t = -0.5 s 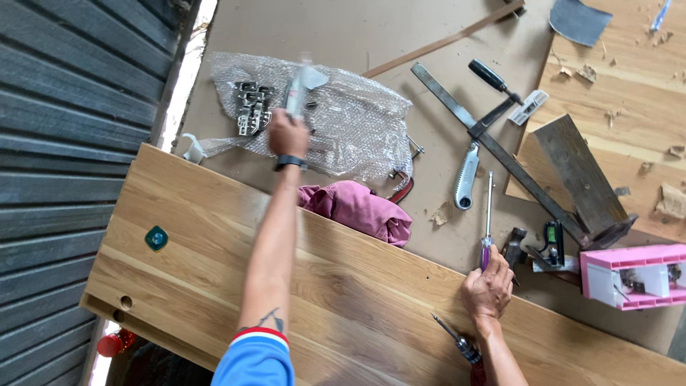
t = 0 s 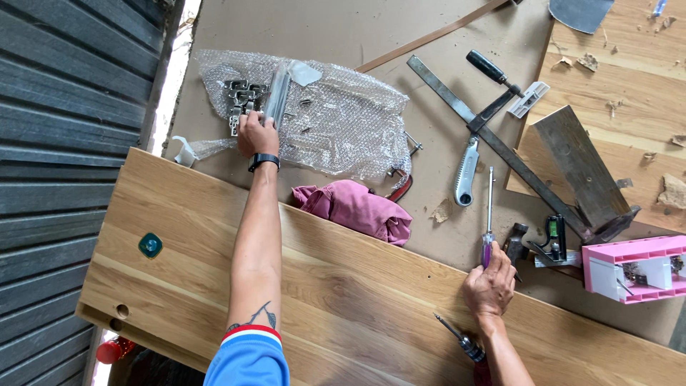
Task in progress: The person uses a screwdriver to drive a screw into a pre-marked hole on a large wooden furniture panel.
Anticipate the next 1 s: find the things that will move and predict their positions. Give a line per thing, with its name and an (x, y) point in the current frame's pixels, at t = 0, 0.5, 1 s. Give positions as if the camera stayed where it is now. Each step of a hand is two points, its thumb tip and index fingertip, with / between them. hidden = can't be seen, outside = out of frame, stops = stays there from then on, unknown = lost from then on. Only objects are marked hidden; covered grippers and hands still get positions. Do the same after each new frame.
plastic-wrapped silver metal bar handle: (275, 94) (231, 141) (216, 377)
left hand: (269, 119)/(265, 120) (246, 168)/(261, 174) outside

